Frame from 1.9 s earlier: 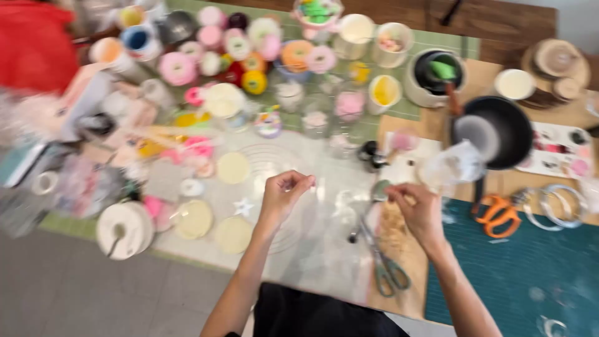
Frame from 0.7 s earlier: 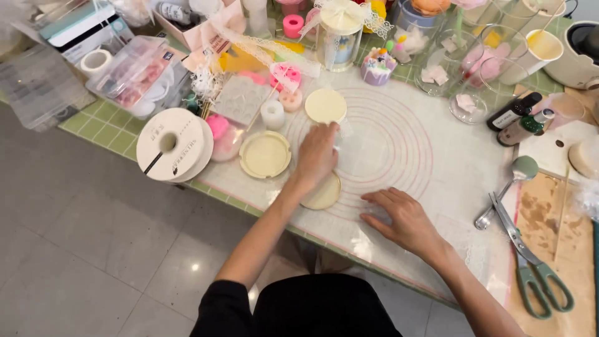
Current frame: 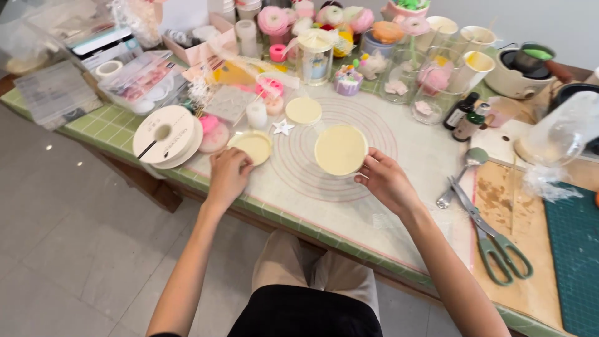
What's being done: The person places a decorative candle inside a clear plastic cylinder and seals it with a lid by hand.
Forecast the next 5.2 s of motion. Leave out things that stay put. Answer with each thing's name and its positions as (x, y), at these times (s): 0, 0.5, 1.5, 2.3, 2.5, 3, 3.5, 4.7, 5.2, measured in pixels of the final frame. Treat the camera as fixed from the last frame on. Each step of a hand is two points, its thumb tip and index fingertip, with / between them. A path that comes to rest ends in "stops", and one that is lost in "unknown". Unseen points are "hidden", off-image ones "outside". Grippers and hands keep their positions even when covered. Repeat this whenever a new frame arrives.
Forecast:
flat cream round disc: (341, 150) (386, 130) (250, 163) stops
cream notched round base: (250, 147) (333, 176) (329, 177) (355, 214) (354, 213) (330, 175) (332, 179) (315, 182) (315, 182)
left hand: (251, 167)/(249, 163) (323, 195)/(323, 194) (234, 153)/(229, 141) (344, 189)/(342, 154) (346, 241)/(345, 230) (316, 157)/(318, 160) (334, 192)/(330, 147) (257, 155)/(257, 146) (254, 114)/(249, 99)
right hand: (368, 157)/(360, 153) (408, 142)/(398, 139) (326, 202)/(338, 149) (366, 158)/(356, 164) (370, 154)/(357, 161) (345, 172)/(356, 147) (370, 159)/(362, 148) (382, 175)/(383, 176) (274, 106)/(276, 94)

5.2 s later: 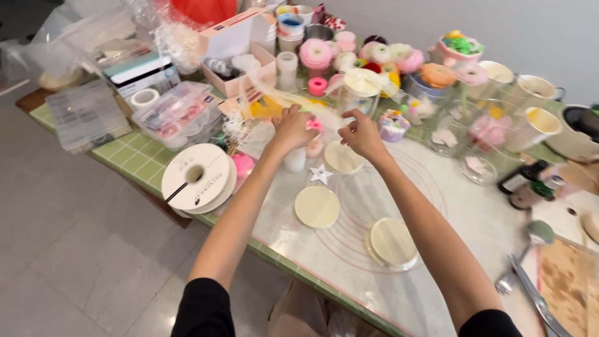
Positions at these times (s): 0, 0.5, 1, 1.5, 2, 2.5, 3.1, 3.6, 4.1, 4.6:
white spool of lace ribbon: (198, 178) (213, 166) (287, 155) (365, 263) (251, 242) (222, 204) (343, 235) (249, 194) (224, 214) (306, 194)
left hand: (316, 136)/(313, 118) (237, 192)/(225, 151) (218, 147)/(242, 146) (331, 299)/(359, 191) (253, 251)/(284, 196) (220, 208)/(235, 175) (339, 244)/(355, 201) (257, 200)/(262, 171) (256, 208)/(267, 170) (267, 180)/(274, 171)
right hand: (341, 131)/(344, 117) (301, 143)/(297, 131) (341, 141)/(307, 141) (545, 164)/(550, 179) unknown

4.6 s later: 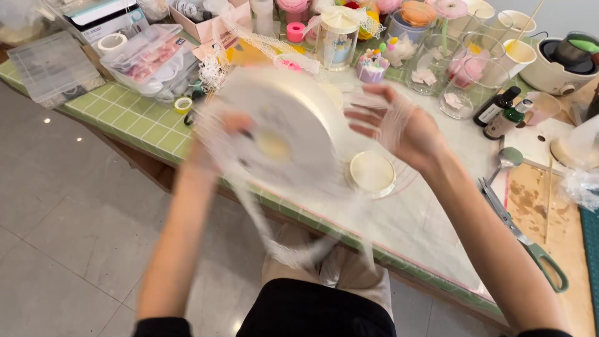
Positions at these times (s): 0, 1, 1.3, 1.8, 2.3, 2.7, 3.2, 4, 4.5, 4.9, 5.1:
white spool of lace ribbon: (278, 136) (196, 63) (208, 87) (207, 85) stops
purple cake-shaped candle: (372, 66) (372, 66) (372, 66) (372, 51) (369, 49) (370, 50) (380, 52) (384, 152) (374, 155) stops
left hand: (236, 120)/(243, 113) (204, 70)/(184, 45) (234, 105)/(209, 59) (245, 96)/(222, 44) (258, 102)/(245, 54) (258, 105)/(244, 58) (263, 115)/(246, 77) (370, 188)/(346, 133) (370, 186)/(343, 132) (358, 184)/(343, 132) (352, 179)/(338, 131)
right hand: (395, 85)/(369, 93) (391, 137)/(378, 132) (392, 107)/(406, 88) (354, 76)/(404, 37) (360, 70)/(403, 31) (357, 69)/(402, 31) (368, 71)/(414, 33) (372, 170)/(414, 119) (360, 174)/(403, 126) (381, 170)/(422, 124) (380, 175)/(415, 126)

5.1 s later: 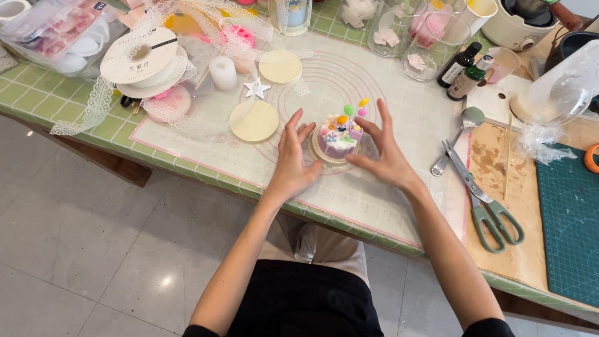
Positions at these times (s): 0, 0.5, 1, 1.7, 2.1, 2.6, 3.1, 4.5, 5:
left hand: (320, 164)/(300, 110) (350, 168)/(311, 105) (335, 176)/(315, 103) (334, 168)/(311, 105) (334, 169)/(311, 105) (334, 169)/(312, 107) (268, 126)/(259, 101) unknown
right hand: (350, 157)/(385, 99) (335, 157)/(373, 96) (337, 158)/(372, 97) (345, 166)/(373, 103) (341, 161)/(372, 104) (342, 162)/(370, 103) (379, 136)/(394, 101) (413, 119)/(399, 125) (415, 96)/(412, 82)

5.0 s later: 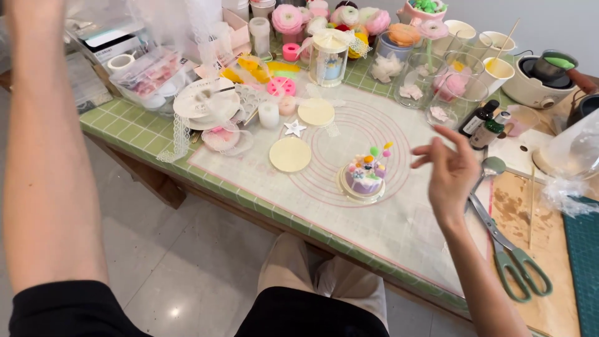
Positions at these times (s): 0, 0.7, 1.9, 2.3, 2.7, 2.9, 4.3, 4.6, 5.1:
clear plastic sheet: hidden (157, 109) (287, 164) (293, 172) (290, 179) (291, 178) (287, 169) (283, 170) (280, 170)
right hand: (436, 139)/(434, 127) (266, 194)/(259, 174) (306, 215)/(301, 193) (307, 225)/(302, 200) (302, 217)/(299, 195) (305, 216)/(301, 195) (309, 203)/(306, 191) stops

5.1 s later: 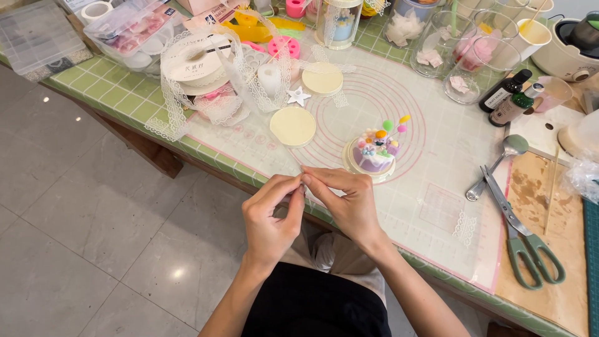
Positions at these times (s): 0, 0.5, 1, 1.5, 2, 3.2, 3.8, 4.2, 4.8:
clear plastic sheet: (281, 145) (283, 147) (278, 146) (281, 139) (269, 149) (138, 132) (135, 190) (80, 257) (196, 139)
thin transparent protective film: hidden hidden hidden hidden hidden (145, 106) (176, 123) (211, 170) (449, 104)
left hand: (301, 186)/(302, 176) (295, 186)/(296, 174) (289, 183)/(289, 170) (279, 180)/(276, 170) (270, 180)/(269, 168) (134, 177)/(138, 144) (79, 205)/(122, 169) outside/(30, 244) (131, 128)/(180, 121)
right hand: (308, 182)/(304, 170) (304, 180)/(301, 169) (295, 180)/(293, 168) (281, 175)/(283, 169) (294, 151)/(290, 152) (158, 134)/(157, 122) (213, 74)/(212, 77) (243, 102)/(225, 114) outside/(571, 116)

